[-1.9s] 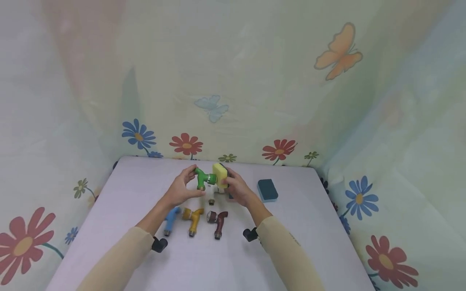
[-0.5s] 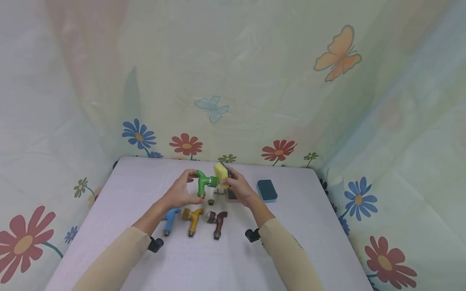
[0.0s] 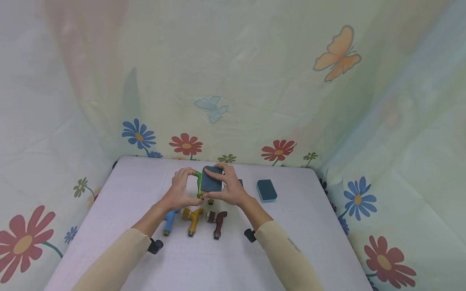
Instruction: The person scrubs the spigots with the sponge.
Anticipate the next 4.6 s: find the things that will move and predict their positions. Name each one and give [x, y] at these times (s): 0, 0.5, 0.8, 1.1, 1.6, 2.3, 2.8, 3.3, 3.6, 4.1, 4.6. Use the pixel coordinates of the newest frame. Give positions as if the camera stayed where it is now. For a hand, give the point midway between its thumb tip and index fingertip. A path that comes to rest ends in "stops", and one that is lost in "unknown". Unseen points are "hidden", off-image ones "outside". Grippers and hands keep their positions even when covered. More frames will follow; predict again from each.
green spigot: [199, 181] [203, 194] [203, 187] [203, 186] [205, 194] [203, 182] [205, 185] [214, 190] [213, 185] [204, 179] [207, 184]
yellow sponge with dark scouring pad: [211, 179] [211, 176] [219, 176] [220, 178] [212, 176] [220, 178] [217, 174] [221, 173] [226, 172] [221, 176] [222, 176]
left hand: [211, 187] [213, 190] [213, 192] [213, 191] [216, 189] [214, 186] [217, 184] [224, 195] [221, 189] [213, 182] [217, 187]
right hand: [215, 183] [214, 179] [222, 178] [223, 180] [216, 178] [224, 176] [219, 174] [227, 171] [233, 167] [225, 175] [226, 173]

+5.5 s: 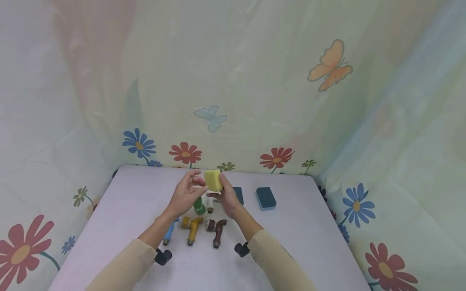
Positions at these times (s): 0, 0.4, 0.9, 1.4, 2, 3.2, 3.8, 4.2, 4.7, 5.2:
green spigot: [199, 205] [200, 201] [202, 198] [209, 192] [218, 194] [201, 182] [206, 195] [199, 181] [206, 196] [201, 187]
yellow sponge with dark scouring pad: [213, 180] [223, 185] [221, 187] [221, 188] [225, 182] [212, 189] [217, 183] [209, 189] [214, 182] [218, 186]
left hand: [215, 181] [209, 198] [206, 208] [215, 195] [227, 199] [212, 188] [216, 191] [213, 188] [215, 192] [210, 188]
right hand: [225, 175] [234, 178] [234, 180] [233, 179] [237, 176] [219, 187] [224, 180] [218, 187] [221, 180] [224, 183]

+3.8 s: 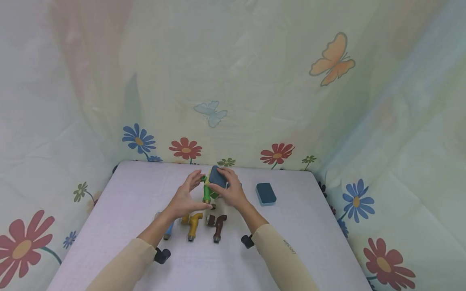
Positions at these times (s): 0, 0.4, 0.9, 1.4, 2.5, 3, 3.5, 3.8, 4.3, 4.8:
green spigot: [207, 191] [199, 177] [206, 192] [201, 184] [235, 221] [238, 223] [239, 229] stops
yellow sponge with dark scouring pad: [217, 179] [210, 185] [215, 179] [221, 184] [236, 179] [244, 180] [254, 187] [252, 188] stops
left hand: [216, 187] [213, 184] [216, 188] [211, 184] [248, 221] [249, 224] [249, 223] [231, 197] [224, 197] [223, 196]
right hand: [224, 176] [218, 183] [221, 176] [225, 179] [242, 174] [250, 176] [259, 186] [259, 190] stops

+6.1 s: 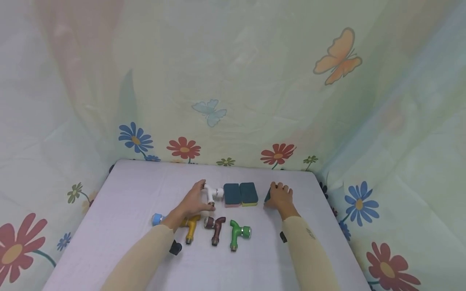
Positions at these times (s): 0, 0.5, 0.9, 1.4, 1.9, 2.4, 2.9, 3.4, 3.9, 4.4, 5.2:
white spigot: [213, 193] [212, 186] [209, 184] [210, 184] [212, 186] [206, 190] [211, 201] [206, 189] [207, 193] [211, 192] [210, 192]
blue sponge with dark scouring pad: [269, 195] [248, 179] [226, 181] [227, 182] [229, 184] [215, 187] [216, 186] [219, 193] [217, 188] [222, 182] [220, 183]
left hand: [220, 194] [221, 189] [217, 183] [220, 185] [220, 189] [223, 190] [223, 193] [219, 190] stops
right hand: [279, 193] [256, 175] [237, 173] [240, 173] [239, 173] [221, 181] [222, 178] [224, 185] [220, 180] [228, 173] [226, 173]

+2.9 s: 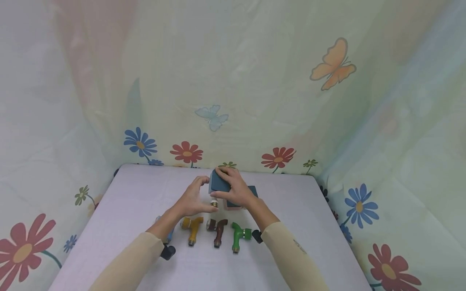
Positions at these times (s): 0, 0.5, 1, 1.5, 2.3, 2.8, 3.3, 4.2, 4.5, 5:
white spigot: [213, 200] [209, 188] [209, 193] [213, 192] [213, 191] [209, 183] [214, 179] [213, 188] [214, 185] [217, 184]
blue sponge with dark scouring pad: [219, 182] [221, 188] [218, 183] [223, 180] [221, 179] [221, 177] [231, 178] [228, 177] [230, 173] [230, 172]
left hand: [225, 194] [221, 192] [220, 191] [223, 194] [223, 190] [221, 184] [221, 184] [224, 192] [224, 189] [229, 189]
right hand: [224, 180] [225, 187] [222, 182] [230, 175] [228, 175] [227, 172] [242, 169] [244, 168] stops

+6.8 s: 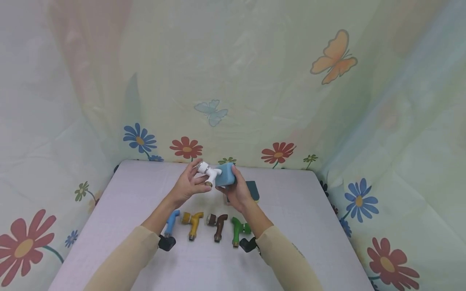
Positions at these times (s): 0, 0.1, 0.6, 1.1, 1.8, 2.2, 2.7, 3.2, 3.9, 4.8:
white spigot: [210, 172] [212, 173] [215, 179] [206, 176] [216, 188] [214, 197] [217, 190] [211, 188] [189, 186] hidden
blue sponge with dark scouring pad: [225, 175] [226, 174] [229, 173] [220, 181] [226, 173] [217, 179] [226, 174] [224, 180] [226, 177] [262, 189]
left hand: [216, 173] [218, 175] [221, 183] [221, 184] [224, 189] [225, 187] [224, 190] [222, 190] [196, 189] [157, 215]
right hand: [240, 165] [242, 165] [243, 165] [224, 180] [232, 169] [222, 177] [231, 171] [229, 177] [233, 173] [273, 188]

